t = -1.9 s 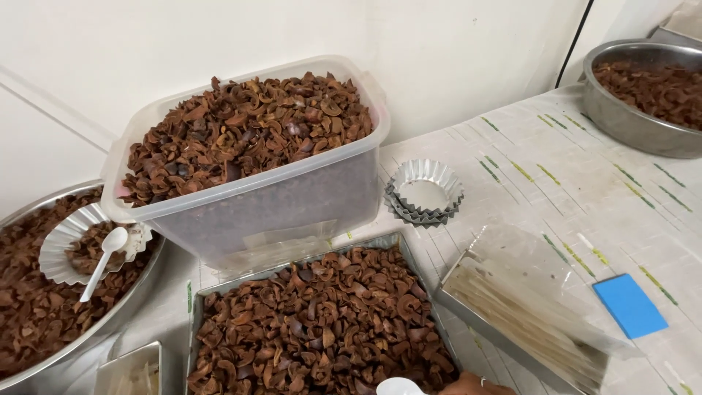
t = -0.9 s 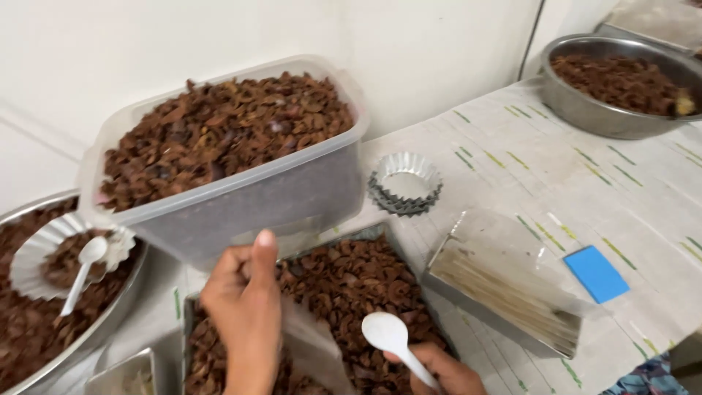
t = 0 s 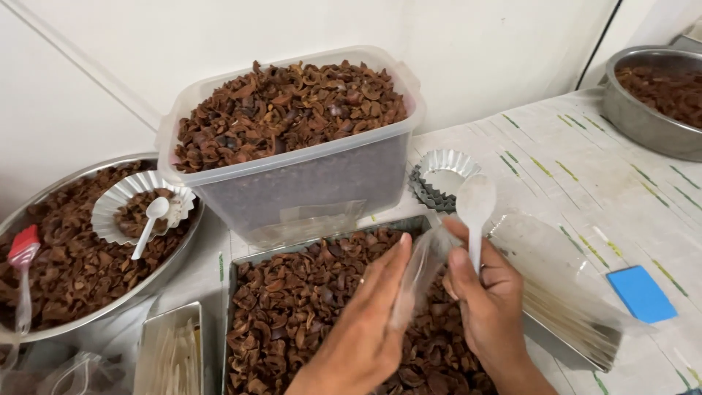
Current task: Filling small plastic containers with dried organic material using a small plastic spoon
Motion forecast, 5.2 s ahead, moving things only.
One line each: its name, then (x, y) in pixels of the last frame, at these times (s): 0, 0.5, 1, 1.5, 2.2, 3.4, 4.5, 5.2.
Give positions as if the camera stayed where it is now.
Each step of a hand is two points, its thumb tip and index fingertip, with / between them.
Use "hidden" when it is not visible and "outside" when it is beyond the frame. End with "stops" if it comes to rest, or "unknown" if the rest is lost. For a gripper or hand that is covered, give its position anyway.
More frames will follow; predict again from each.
white plastic spoon: (475, 223) (458, 259) (461, 315) (457, 278) (414, 297) (405, 262) (405, 306) (402, 248)
small clear zip bag: (419, 276) (422, 309) (424, 320) (380, 303) (333, 309) (344, 295) (311, 308) (337, 298)
left hand: (406, 306)/(407, 241) (430, 365)/(413, 255) (451, 370)/(394, 240) (403, 350)/(381, 267) (358, 340)/(326, 262) (373, 340)/(329, 255) (347, 343)/(297, 261) (366, 334)/(320, 260)
right hand: (449, 265)/(445, 253) (411, 359)/(423, 253) (448, 393)/(421, 312) (480, 308)/(475, 296) (431, 298)/(426, 301) (446, 277)/(446, 263) (423, 295)/(430, 314) (428, 256)/(438, 248)

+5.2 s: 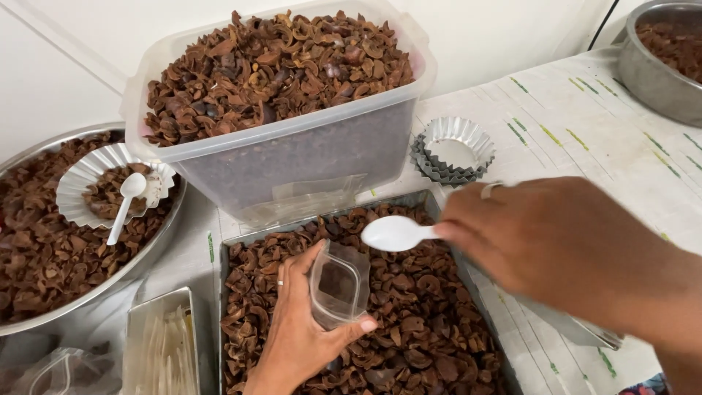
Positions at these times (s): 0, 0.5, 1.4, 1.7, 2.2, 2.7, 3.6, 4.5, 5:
white plastic spoon: (415, 233) (445, 277) (396, 299) (421, 267) (390, 239) (426, 320) (403, 312) (440, 269) (413, 300)
small clear zip bag: (340, 285) (329, 283) (319, 289) (334, 293) (339, 288) (330, 286) (311, 295) (330, 295) (326, 295)
left hand: (374, 324)/(319, 243) (365, 321)/(307, 235) (357, 329)/(300, 242) (369, 334)/(314, 246) (375, 327)/(316, 241) (366, 323)/(308, 241) (354, 331)/(292, 248) (365, 327)/(314, 248) (363, 328)/(309, 248)
right hand: (446, 242)/(456, 231) (462, 274)/(459, 259) (412, 292)/(412, 297) (449, 262)/(444, 269) (444, 253)/(430, 238) (431, 320)/(444, 324) (417, 304)/(419, 314) (458, 278)/(472, 273) (410, 303)/(420, 304)

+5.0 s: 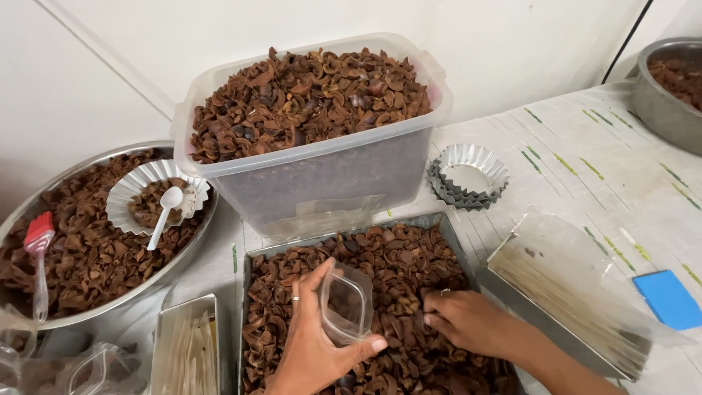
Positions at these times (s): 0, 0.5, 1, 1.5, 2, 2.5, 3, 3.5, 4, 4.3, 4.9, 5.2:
white plastic spoon: (428, 318) (409, 320) (414, 274) (459, 257) (426, 300) (420, 294) (390, 260) (467, 306) (406, 313) (426, 282) (463, 248) (443, 257)
right hand: (425, 321)/(435, 322) (424, 313)/(429, 324) (437, 270)/(443, 282) (477, 266)/(492, 267) (426, 300)/(434, 306) (439, 288)/(440, 300) (421, 269)/(436, 266) (478, 300)/(490, 311) (422, 304)/(427, 316) (449, 272)/(448, 285) (490, 257)/(498, 256) (475, 262)/(469, 266)

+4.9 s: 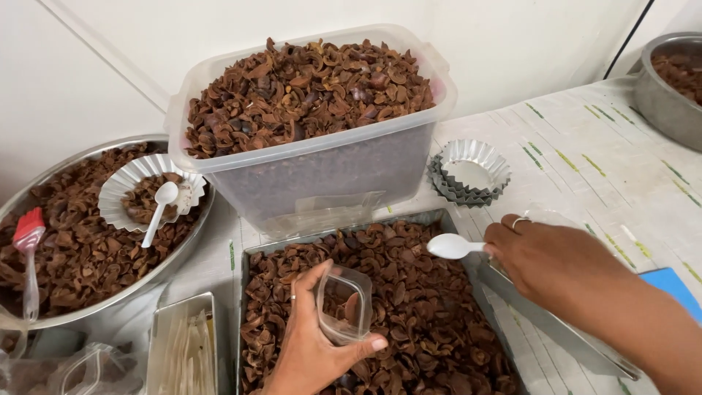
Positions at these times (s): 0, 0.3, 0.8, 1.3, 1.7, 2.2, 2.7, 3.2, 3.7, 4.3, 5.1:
white plastic spoon: (465, 247) (443, 255) (428, 299) (436, 279) (376, 284) (499, 287) (439, 323) (433, 292) (374, 287) (423, 297) (413, 272)
small clear zip bag: (344, 305) (341, 304) (338, 306) (342, 307) (348, 310) (317, 313) (297, 316) (313, 320) (340, 311) (330, 307) (338, 313)
left hand: (378, 336)/(327, 264) (376, 333)/(325, 264) (375, 335)/(323, 265) (378, 337)/(326, 266) (384, 341)/(329, 266) (361, 342)/(299, 267) (334, 322)/(286, 278) (359, 345)/(301, 265) (382, 340)/(321, 261) (371, 330)/(316, 261) (377, 338)/(316, 263)
right hand: (492, 256)/(501, 255) (475, 260)/(469, 264) (433, 299)/(428, 302) (462, 275)/(458, 289) (444, 296)/(415, 284) (526, 283)/(531, 291) (436, 321)/(438, 330) (464, 287)/(456, 297) (460, 326)/(421, 283) (438, 297)/(440, 303) (455, 271)/(444, 275)

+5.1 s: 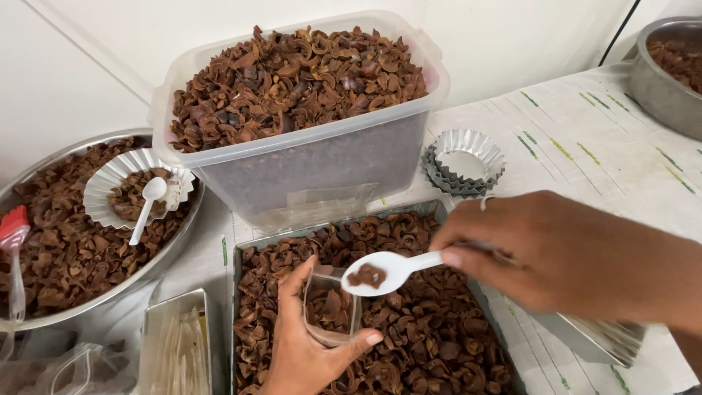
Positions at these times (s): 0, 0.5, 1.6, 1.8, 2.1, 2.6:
white plastic spoon: (407, 266) (489, 289) (422, 300) (421, 268) (381, 275) (432, 298)
small clear zip bag: (332, 307) (329, 304) (323, 310) (335, 311) (337, 311) (316, 318)
left hand: (372, 332)/(310, 258) (370, 329)/(310, 257) (367, 335)/(308, 261) (376, 341)/(314, 264) (377, 339)/(315, 262) (358, 342)/(306, 272)
right hand: (450, 263)/(439, 268) (522, 284)/(521, 292) (451, 293)/(446, 307) (462, 263)/(451, 276) (466, 297)/(433, 274) (453, 299)/(451, 304)

